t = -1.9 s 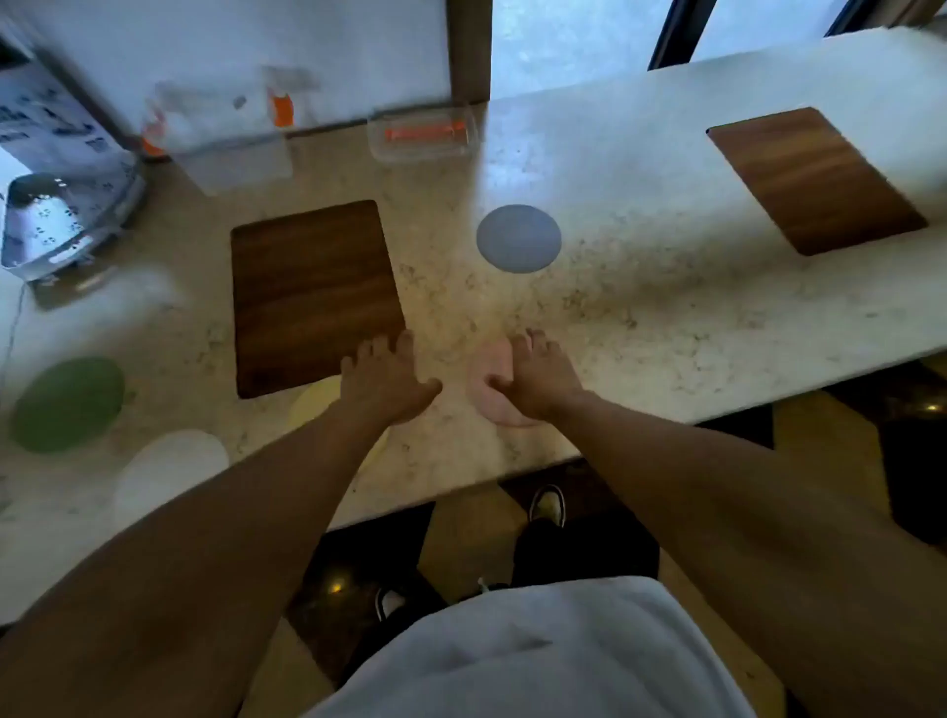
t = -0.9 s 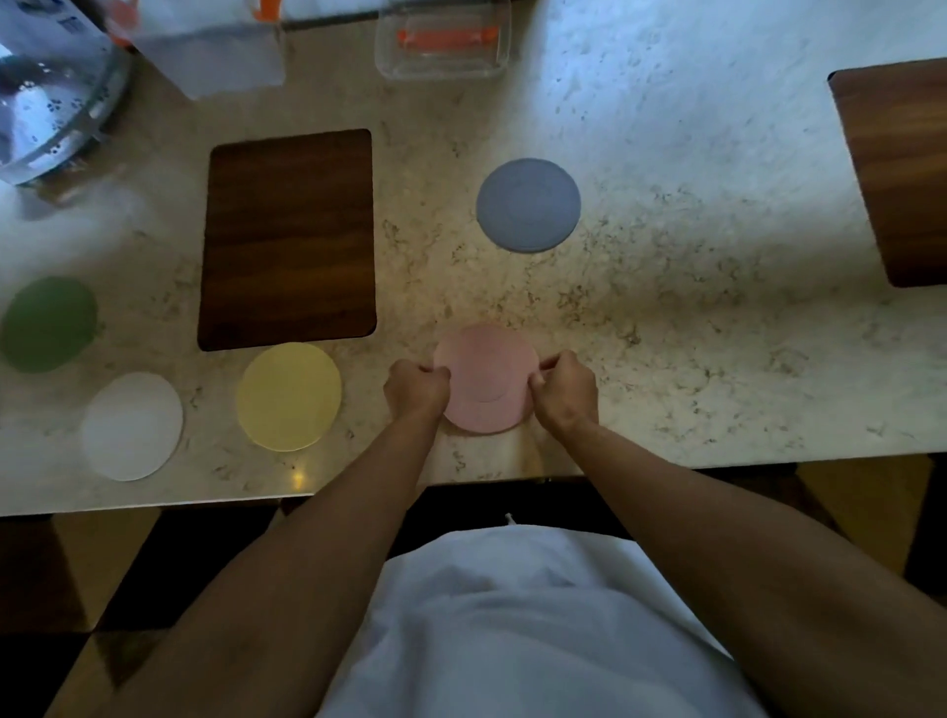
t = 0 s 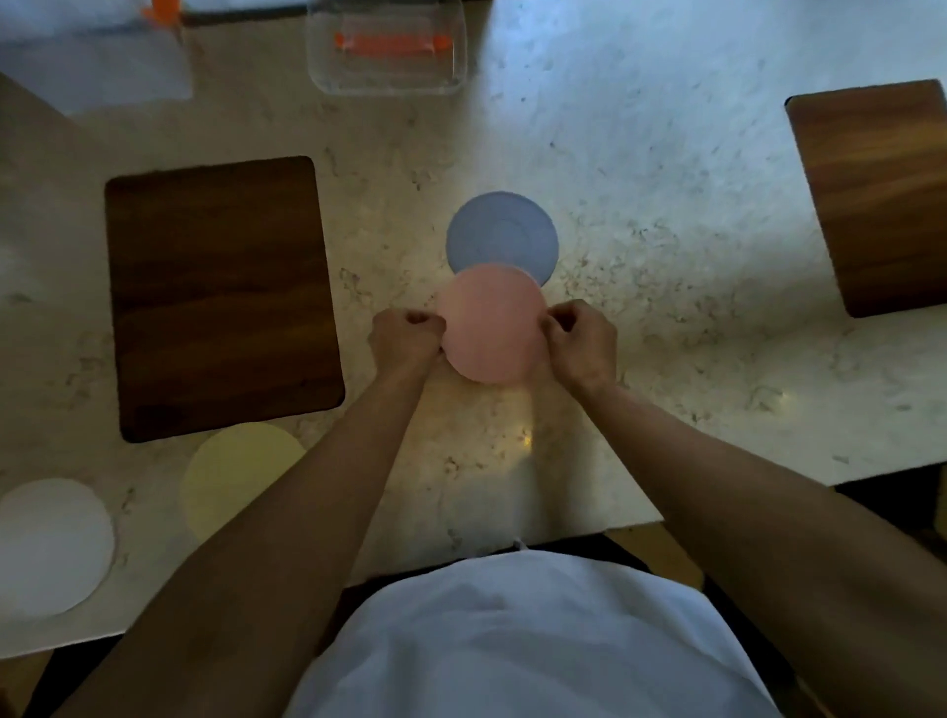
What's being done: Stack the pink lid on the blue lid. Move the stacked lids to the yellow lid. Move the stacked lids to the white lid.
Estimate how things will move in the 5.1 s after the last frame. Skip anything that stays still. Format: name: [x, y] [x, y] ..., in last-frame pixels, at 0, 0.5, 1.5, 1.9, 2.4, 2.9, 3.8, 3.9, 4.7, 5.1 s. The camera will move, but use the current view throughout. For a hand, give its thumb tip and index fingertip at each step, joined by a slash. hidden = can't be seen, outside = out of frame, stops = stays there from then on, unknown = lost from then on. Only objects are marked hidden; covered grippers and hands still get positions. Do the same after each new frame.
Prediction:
pink round lid: [493, 323] [506, 242] [506, 236] [504, 236] [504, 237] [499, 267] [297, 425] [243, 453] [242, 489] [237, 493]
left hand: [441, 322]/[443, 324] [457, 246]/[457, 247] [449, 238]/[448, 238] [447, 239]/[449, 242] [448, 244]/[448, 245] [443, 275]/[447, 275] [234, 437]/[226, 432] [186, 467]/[176, 463] [185, 503]/[182, 501] [172, 505]/[177, 504]
right hand: [547, 309]/[546, 310] [558, 237]/[558, 245] [559, 228]/[561, 235] [557, 227]/[563, 234] [555, 234]/[556, 249] [550, 259]/[543, 265] [354, 409]/[353, 406] [314, 432]/[316, 425] [311, 472]/[313, 463] [308, 471]/[314, 468]

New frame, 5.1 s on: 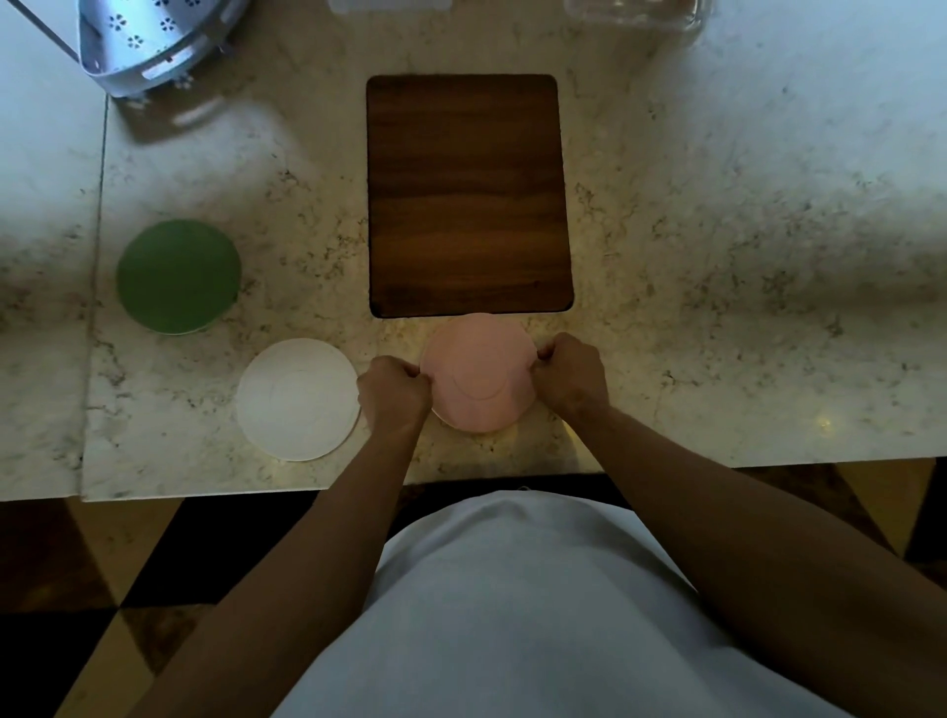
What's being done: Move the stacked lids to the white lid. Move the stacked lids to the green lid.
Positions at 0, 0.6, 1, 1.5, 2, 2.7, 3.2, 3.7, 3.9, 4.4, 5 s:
pink round lid: [478, 373] [482, 373] [481, 372] [474, 369] [396, 378] [293, 397] [287, 400] stops
left hand: [424, 374]/[424, 375] [428, 374]/[431, 386] [440, 373]/[417, 375] [426, 362]/[421, 368] [340, 387]/[340, 386] [242, 401]/[232, 403] [234, 400]/[232, 401] [229, 406]/[232, 409] [229, 405]/[230, 413] [230, 401]/[233, 404] [233, 407]/[237, 407]
right hand: [542, 363]/[541, 363] [543, 356]/[542, 359] [533, 347]/[541, 365] [525, 347]/[530, 366] [449, 343]/[454, 355] [351, 369]/[356, 366] [346, 371]/[350, 371] [349, 371]/[355, 368] stops

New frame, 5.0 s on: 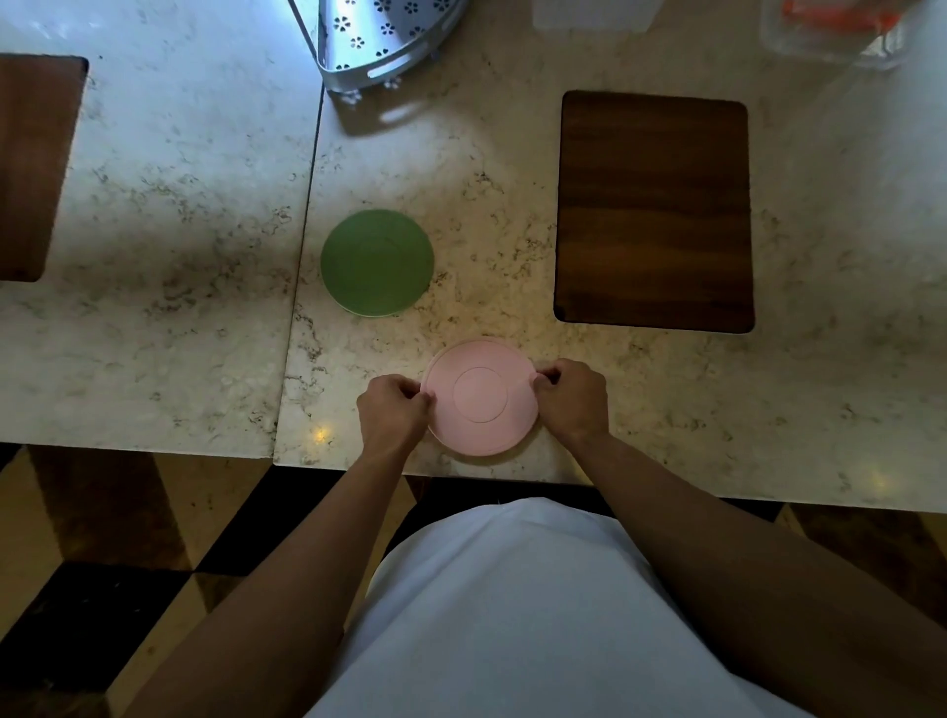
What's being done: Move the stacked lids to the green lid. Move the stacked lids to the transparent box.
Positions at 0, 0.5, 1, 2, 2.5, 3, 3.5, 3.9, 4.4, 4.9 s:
pink round lid: [479, 395] [482, 395] [480, 396] [378, 297] [371, 263] [374, 258] [372, 258] [373, 262] [380, 269] [457, 289]
left hand: [428, 392]/[429, 392] [424, 393]/[424, 406] [445, 386]/[423, 398] [325, 299]/[323, 302] [322, 278]/[326, 274] [326, 276]/[331, 272] [324, 280]/[325, 288] [333, 280]/[323, 290] [331, 272]/[335, 270] [419, 265]/[414, 265]
right hand: [540, 375]/[539, 372] [542, 372]/[541, 372] [527, 378]/[543, 381] [423, 272]/[430, 271] [418, 230]/[419, 225] [421, 222]/[417, 218] [419, 222]/[420, 234] [408, 222]/[422, 244] [425, 231]/[427, 252] [519, 272]/[508, 279]

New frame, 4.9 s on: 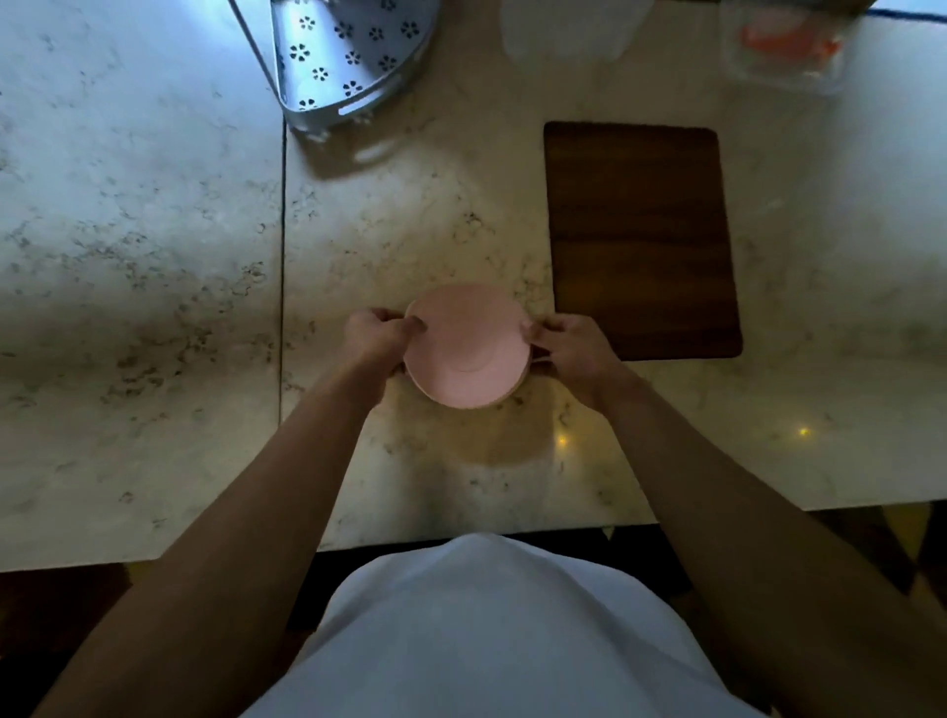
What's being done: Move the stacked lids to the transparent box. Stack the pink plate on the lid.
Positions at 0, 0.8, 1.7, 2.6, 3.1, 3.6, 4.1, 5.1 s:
pink round lid: [468, 345] [680, 298] outside outside outside outside outside outside
left hand: [425, 324]/[420, 324] [632, 280]/[619, 286] outside outside outside outside outside outside
right hand: [530, 323]/[519, 330] [728, 259]/[726, 277] outside outside outside outside outside outside

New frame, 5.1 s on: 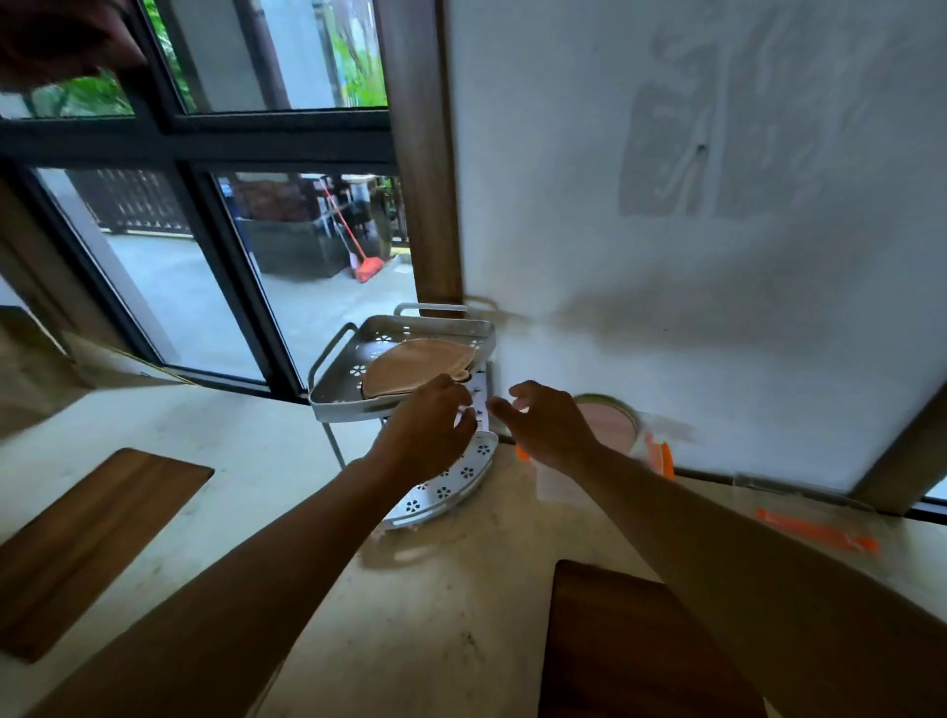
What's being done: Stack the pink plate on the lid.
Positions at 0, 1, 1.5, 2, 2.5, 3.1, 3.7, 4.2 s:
pink plate with tab and lettering: [417, 366] [434, 356] [509, 332] [595, 425] [603, 425] [591, 421] [590, 432] [591, 434]
left hand: [474, 411]/[472, 406] [437, 371]/[444, 374] [484, 325]/[465, 300] [553, 382]/[557, 382] [576, 378]/[576, 376] [571, 392]/[565, 390] [575, 402]/[568, 402] [571, 414]/[564, 404]
right hand: [490, 396]/[509, 398] [451, 357]/[448, 366] [528, 271]/[538, 301] [613, 365]/[613, 384] [654, 403]/[662, 404] [629, 403]/[631, 405] [630, 417]/[634, 418] [626, 421]/[633, 414]

